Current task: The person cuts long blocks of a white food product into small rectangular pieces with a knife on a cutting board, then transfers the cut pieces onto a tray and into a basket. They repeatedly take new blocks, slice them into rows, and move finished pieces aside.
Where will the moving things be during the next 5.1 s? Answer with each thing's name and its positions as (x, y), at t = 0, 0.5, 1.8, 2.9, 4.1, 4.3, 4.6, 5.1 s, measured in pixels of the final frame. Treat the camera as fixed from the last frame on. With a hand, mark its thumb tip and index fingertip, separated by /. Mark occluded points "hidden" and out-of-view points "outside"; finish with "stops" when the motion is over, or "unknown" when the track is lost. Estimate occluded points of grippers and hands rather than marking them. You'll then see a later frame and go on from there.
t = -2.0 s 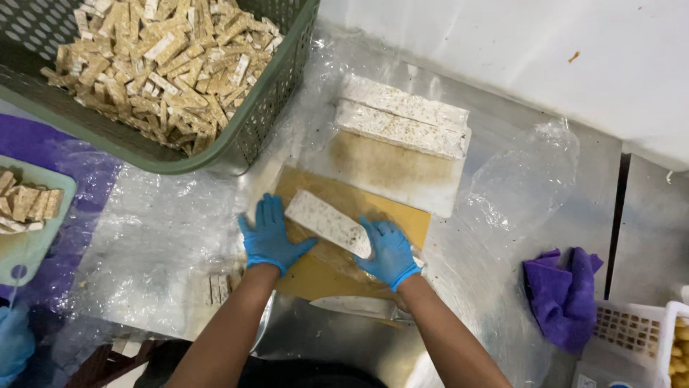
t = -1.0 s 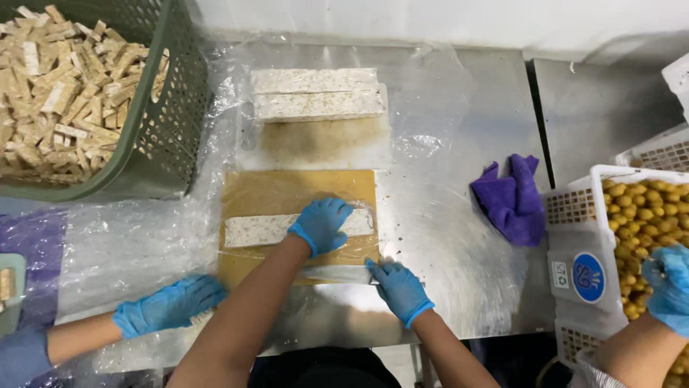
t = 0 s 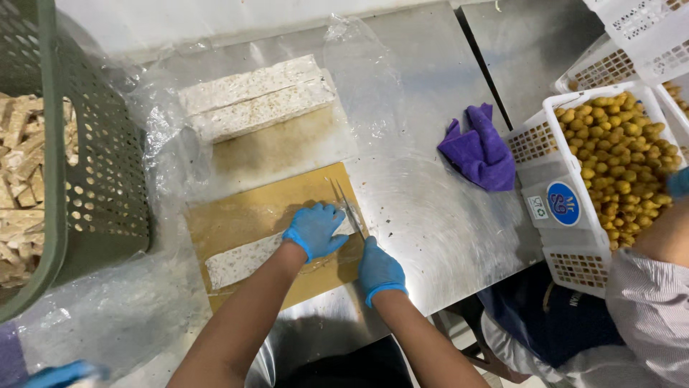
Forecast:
steel kitchen knife: (356, 224) (348, 229) (338, 229) (324, 233) (308, 241) (305, 235) (305, 241) (300, 244)
left hand: (343, 239)/(338, 215) (332, 230)/(332, 218) (325, 225)/(323, 224) (308, 231)/(310, 226) (294, 232)/(294, 231) (287, 233)/(290, 230) stops
right hand: (369, 256)/(371, 246) (361, 259)/(364, 244) (352, 262)/(353, 250) (336, 266)/(339, 251) (319, 270)/(323, 256) (316, 267)/(320, 256) (314, 272)/(319, 257) (311, 274)/(313, 264)

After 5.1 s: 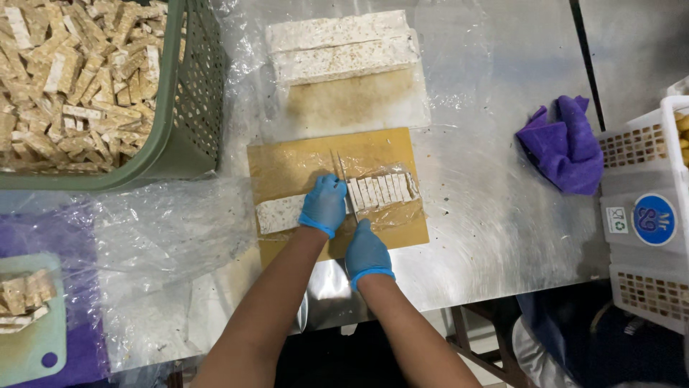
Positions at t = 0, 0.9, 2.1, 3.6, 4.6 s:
steel kitchen knife: (353, 207) (341, 202) (333, 211) (315, 217) (301, 221)
left hand: (337, 196)/(342, 191) (326, 196)/(328, 194) (315, 202)/(318, 195) (300, 206)/(300, 205) (286, 210)/(286, 209)
right hand: (360, 239)/(362, 229) (352, 237)/(355, 225) (338, 241)/(344, 227) (323, 252)/(330, 234) (313, 256)/(317, 237)

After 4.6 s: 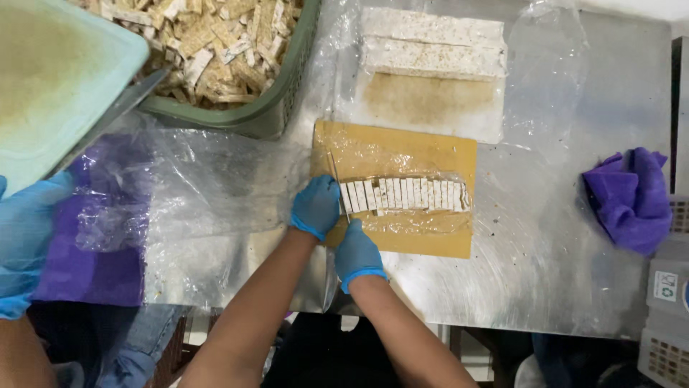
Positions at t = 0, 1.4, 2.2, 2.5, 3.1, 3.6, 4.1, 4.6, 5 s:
steel kitchen knife: (344, 207) (330, 211) (325, 212) (326, 212) (327, 218) (320, 212) (321, 214) (373, 244) (510, 217)
left hand: (333, 193)/(334, 191) (315, 206)/(304, 203) (315, 201)/(303, 197) (317, 204)/(307, 202) (310, 201)/(302, 193) (285, 192)/(277, 188) (312, 196)/(301, 193) (317, 190)/(307, 186) (296, 189)/(282, 192)
right hand: (349, 244)/(356, 227) (335, 243)/(343, 227) (332, 243)/(338, 226) (328, 240)/(335, 223) (342, 249)/(344, 241) (338, 248)/(344, 230) (327, 242)/(336, 232) (381, 254)/(381, 246) (505, 232)/(515, 223)

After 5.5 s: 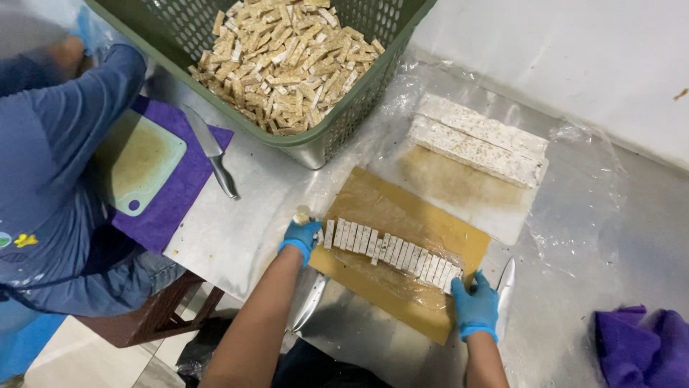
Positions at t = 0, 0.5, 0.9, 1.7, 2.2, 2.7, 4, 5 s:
long white tempeh block: (392, 251) (388, 245) (366, 250) (252, 216) (251, 218) (243, 212) stops
long white tempeh block: (475, 152) (475, 152) (475, 152) (475, 152) (475, 152) (475, 152) (462, 161) (457, 168)
clear plastic sheet: (576, 199) (576, 199) (576, 199) (576, 199) (576, 199) (576, 199) (608, 191) (623, 209)
left hand: (324, 215)/(321, 214) (313, 216)/(304, 215) (281, 217)/(276, 218) (179, 189)/(173, 192) (243, 204)/(219, 193) (419, 208)/(423, 193) (457, 170)/(478, 118) (447, 182)/(451, 148)
right hand: (454, 281)/(476, 272) (450, 271)/(460, 278) (424, 275)/(428, 284) (323, 225)/(331, 227) (360, 260)/(365, 256) (473, 285)/(481, 282) (628, 231)/(671, 207) (477, 254)/(491, 240)

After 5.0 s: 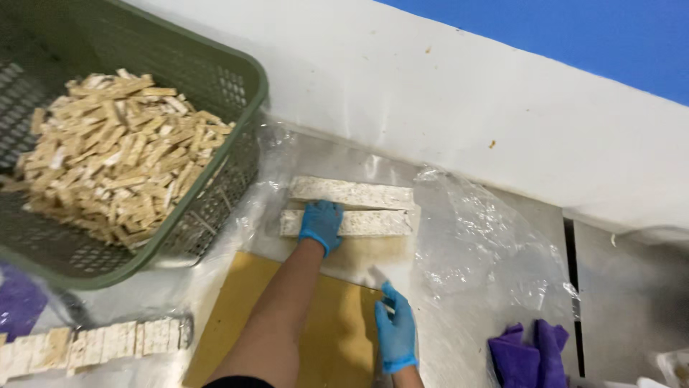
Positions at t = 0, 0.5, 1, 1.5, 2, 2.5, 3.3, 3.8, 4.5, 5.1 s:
long white tempeh block: (346, 223) (314, 346) (307, 343) (293, 334) (294, 341) (308, 346) (306, 358) (296, 352) (291, 350) (288, 351)
left hand: (340, 239)/(335, 206) (303, 363)/(308, 320) (267, 349)/(279, 334) (272, 338)/(270, 330) (258, 336)/(257, 330) (255, 340)/(251, 337) (226, 354)/(225, 352) (220, 315)/(215, 314) (261, 384)/(251, 331) (241, 381)/(241, 315)
right hand: (378, 306)/(388, 288) (366, 357)/(379, 323) (337, 361)/(335, 339) (291, 349)/(304, 314) (303, 304)/(303, 290) (397, 332)/(392, 323) outside/(239, 371) outside (391, 357)/(391, 352) (398, 377)/(400, 352)

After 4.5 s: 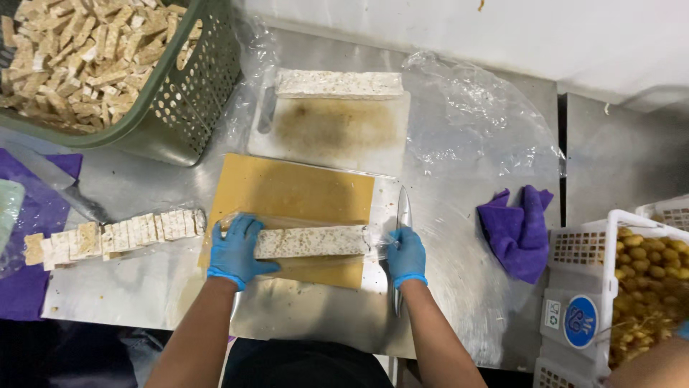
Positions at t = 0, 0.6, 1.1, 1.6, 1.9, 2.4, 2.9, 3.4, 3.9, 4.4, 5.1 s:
long white tempeh block: (300, 241) (297, 241) (292, 240) (294, 247) (294, 248) (289, 245) stops
steel kitchen knife: (403, 242) (403, 242) (413, 256) (408, 271) (409, 280) (366, 255) (360, 252) (359, 245) (351, 245) (345, 241) (341, 242)
left hand: (277, 268)/(261, 226) (257, 263)/(248, 211) (369, 259)/(376, 239) (379, 222)/(376, 221) (362, 227)/(362, 213) (343, 268)/(355, 241) (348, 266)/(356, 240) (340, 247)/(348, 234) (339, 248)/(344, 236) (334, 243)/(338, 233) (330, 238)/(334, 232)
right hand: (393, 242)/(393, 237) (400, 255)/(401, 236) (403, 271)/(407, 273) (383, 274)/(387, 275) (394, 298)/(400, 298) (356, 292)/(368, 283) (353, 293)/(363, 285) (353, 280)/(361, 272) (346, 284)/(358, 270) (339, 278)/(352, 271) (337, 278)/(348, 268)

